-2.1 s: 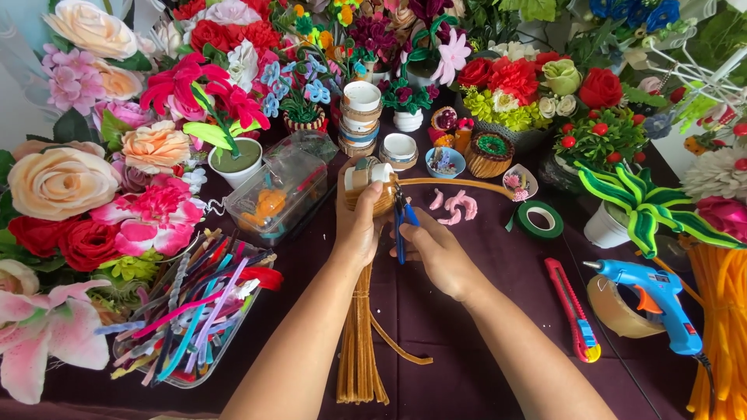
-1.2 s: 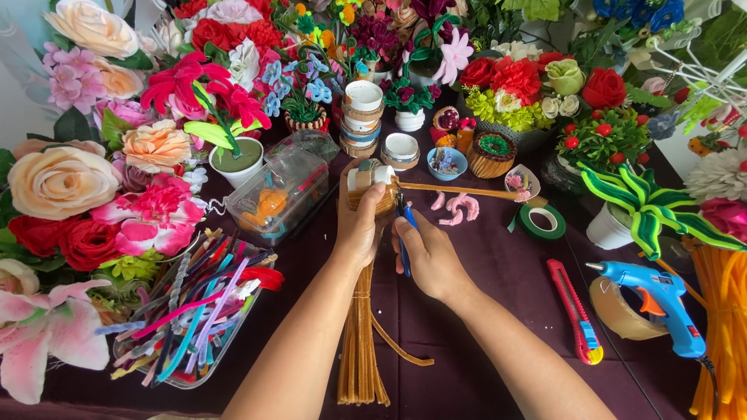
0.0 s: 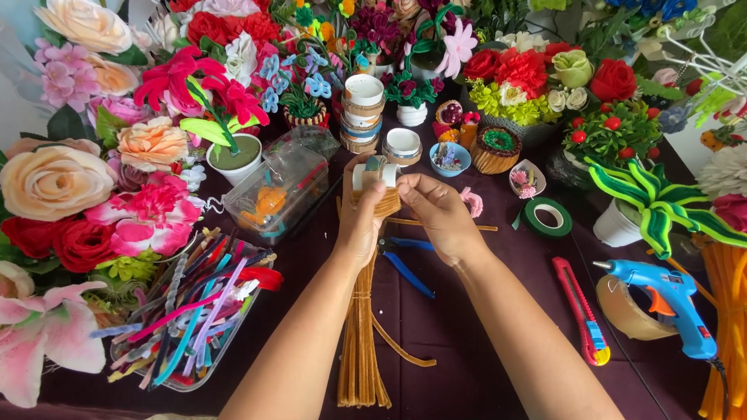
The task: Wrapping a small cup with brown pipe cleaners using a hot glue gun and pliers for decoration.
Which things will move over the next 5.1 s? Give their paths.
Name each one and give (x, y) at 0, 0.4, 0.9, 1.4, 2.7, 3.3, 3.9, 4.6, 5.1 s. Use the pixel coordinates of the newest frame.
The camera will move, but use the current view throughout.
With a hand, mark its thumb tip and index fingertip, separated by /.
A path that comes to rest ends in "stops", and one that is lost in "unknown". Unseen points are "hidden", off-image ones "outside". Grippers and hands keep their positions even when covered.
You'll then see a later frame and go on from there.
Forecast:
small white cup wrapped in brown pipe cleaners: (376, 187) (377, 186) (377, 186) (377, 183) (380, 186) (347, 172) (380, 183) (379, 180) (380, 194)
single brown pipe cleaner strand: (420, 223) (420, 223) (420, 223) (420, 223) (420, 223) (449, 227) (448, 204) (481, 224) (428, 238)
left hand: (384, 178)/(373, 153) (388, 182)/(365, 153) (387, 182)/(367, 152) (399, 188)/(371, 153) (396, 193)/(373, 152) (322, 158)/(343, 148) (400, 192)/(373, 157) (401, 188)/(374, 144) (406, 201)/(393, 157)
right hand: (396, 186)/(391, 190) (404, 186)/(400, 189) (407, 186)/(407, 183) (399, 186)/(395, 187) (395, 197)/(394, 198) (385, 225)/(382, 216) (417, 186)/(412, 174) (404, 196)/(397, 189) (414, 190)/(402, 184)

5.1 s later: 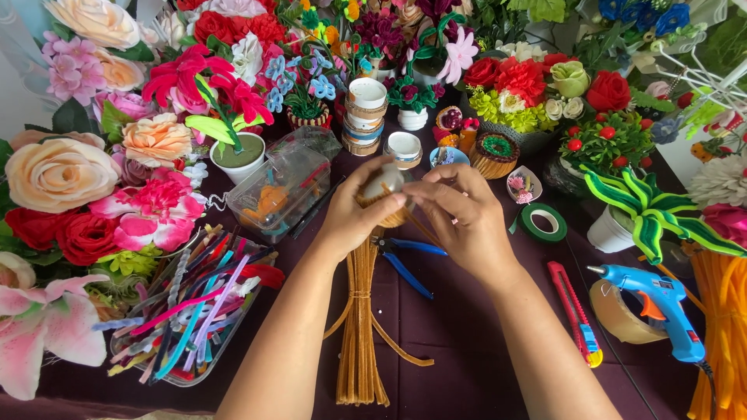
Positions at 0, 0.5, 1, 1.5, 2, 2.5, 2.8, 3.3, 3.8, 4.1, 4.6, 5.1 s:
small white cup wrapped in brown pipe cleaners: (383, 195) (397, 209) (398, 210) (395, 202) (384, 188) (387, 190) (386, 192) (368, 189) (355, 184) (367, 187) (374, 187) (375, 187)
blue-handled cutting pliers: (399, 257) (399, 257) (399, 257) (399, 257) (399, 257) (399, 257) (399, 257) (399, 257) (402, 250) (414, 218) stops
single brown pipe cleaner strand: (432, 237) (440, 288) (436, 292) (442, 277) (454, 222) (450, 212) (451, 206) (427, 174) (417, 146) (447, 159) (453, 163) (460, 162)
left hand: (409, 202)/(396, 160) (421, 227)/(417, 181) (421, 236)/(420, 184) (416, 220)/(409, 178) (387, 175)/(385, 159) (391, 183)/(384, 171) (387, 186)/(385, 175) (377, 170)/(375, 167) (363, 160)/(354, 168) (379, 172)/(372, 171) (387, 180)/(366, 164) (389, 177)/(369, 164)
right hand: (417, 191)/(406, 185) (416, 211)/(407, 207) (417, 223)/(411, 222) (415, 206)/(412, 200) (397, 198)/(403, 203) (406, 198)/(403, 197) (405, 197)/(401, 198) (412, 200)/(418, 200) (416, 282)/(416, 238) (413, 228)/(403, 221) (404, 223)/(398, 232) (405, 221)/(399, 235)

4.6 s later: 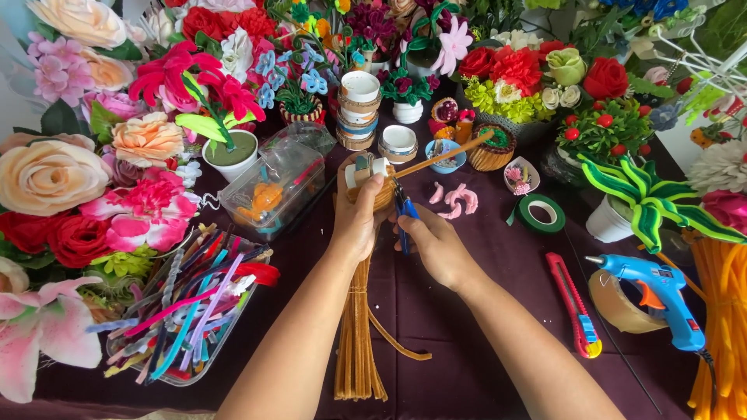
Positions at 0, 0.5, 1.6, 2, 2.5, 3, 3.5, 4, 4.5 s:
small white cup wrapped in brown pipe cleaners: (369, 182) (369, 182) (372, 183) (338, 173) (387, 188) (394, 191) stops
blue-handled cutting pliers: (404, 211) (404, 212) (408, 208) (396, 234) (405, 262) stops
single brown pipe cleaner strand: (444, 155) (449, 154) (469, 163) (431, 230) stops
left hand: (382, 174)/(360, 158) (383, 171)/(363, 158) (385, 176)/(364, 159) (342, 159)/(327, 154) (402, 188)/(389, 159) (414, 201)/(399, 166) stops
right hand: (399, 218)/(393, 226) (400, 215)/(395, 230) (400, 212)/(402, 245) (389, 249)/(410, 232) (422, 193)/(418, 192) (416, 198)/(412, 204) (413, 200)/(410, 200) (410, 197)/(410, 199) (402, 198)/(400, 202)

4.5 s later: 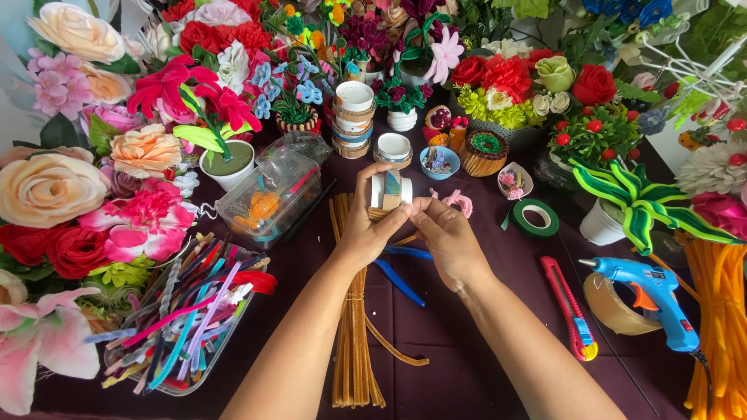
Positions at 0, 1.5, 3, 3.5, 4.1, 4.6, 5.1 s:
small white cup wrapped in brown pipe cleaners: (390, 195) (377, 197) (399, 242) (399, 230) (388, 198) stops
single brown pipe cleaner strand: (407, 239) (407, 239) (410, 235) (423, 209) (405, 200) (407, 208) (408, 209)
left hand: (412, 210)/(392, 169) (393, 197)/(383, 170) (401, 197)/(416, 244) (400, 190)/(410, 218) (416, 207)/(387, 170) (405, 197)/(384, 167) (405, 199)/(384, 171)
right hand: (397, 205)/(395, 209) (407, 232)/(405, 226) (409, 220)/(409, 214) (421, 203)/(418, 199) (412, 208)/(410, 202) stops

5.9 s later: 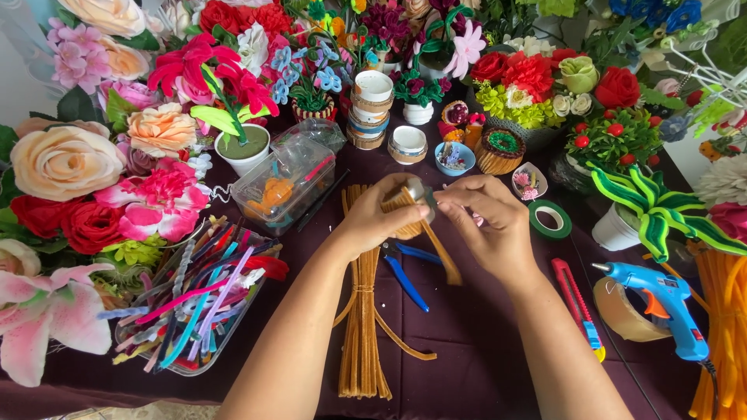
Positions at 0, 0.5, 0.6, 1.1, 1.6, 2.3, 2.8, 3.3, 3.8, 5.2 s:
small white cup wrapped in brown pipe cleaners: (407, 208) (415, 230) (414, 231) (418, 228) (397, 191) (382, 187) (360, 177) (383, 182) (389, 184) (401, 191)
blue-handled cutting pliers: (403, 265) (403, 265) (403, 265) (403, 265) (403, 265) (403, 265) (408, 238) (421, 213) (426, 214) (412, 264)
single brown pipe cleaner strand: (439, 245) (438, 276) (436, 276) (432, 277) (416, 207) (420, 185) (407, 155) (434, 173) (440, 176) hidden
left hand: (427, 212)/(416, 183) (434, 233)/(431, 201) (435, 235)/(431, 201) (442, 260)/(433, 209) (408, 183)/(400, 166) (396, 169)/(392, 163) (370, 152)/(361, 159) (402, 171)/(377, 155) (404, 177)/(380, 159) (418, 186)/(403, 161)
right hand: (439, 202)/(435, 198) (434, 219)/(426, 209) (433, 221)/(425, 212) (431, 241)/(433, 241) (416, 214)/(416, 209) (430, 206)/(433, 205) (412, 256)/(420, 235) (418, 224)/(410, 224) (415, 216)/(412, 233) (437, 198)/(430, 194)

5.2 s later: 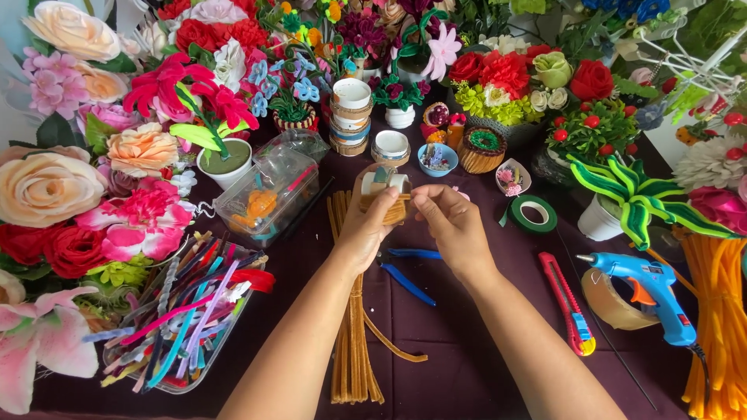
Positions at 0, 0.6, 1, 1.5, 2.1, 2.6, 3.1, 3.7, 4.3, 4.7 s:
small white cup wrapped in brown pipe cleaners: (384, 195) (390, 194) (390, 192) (393, 193) (361, 182) (383, 192) (381, 193) (383, 198) (381, 210) (396, 223)
single brown pipe cleaner strand: hidden hidden hidden hidden hidden (419, 185) (377, 185) (374, 185) (379, 189) (410, 254)
left hand: (399, 189)/(385, 166) (409, 198)/(390, 166) (412, 198)/(388, 165) (419, 206)/(393, 168) (332, 159)/(364, 163) (405, 202)/(379, 168) (402, 192)/(383, 166) (393, 186)/(386, 176) (397, 190)/(392, 196) (420, 239)/(408, 203)
right hand: (420, 200)/(413, 196) (416, 197)/(412, 204) (410, 203)/(408, 204) (409, 204)/(409, 206) (378, 231)/(375, 226) (422, 203)/(431, 193) (402, 208)/(397, 206) (403, 214)/(400, 203) (396, 229)/(392, 219) (415, 216)/(407, 204)

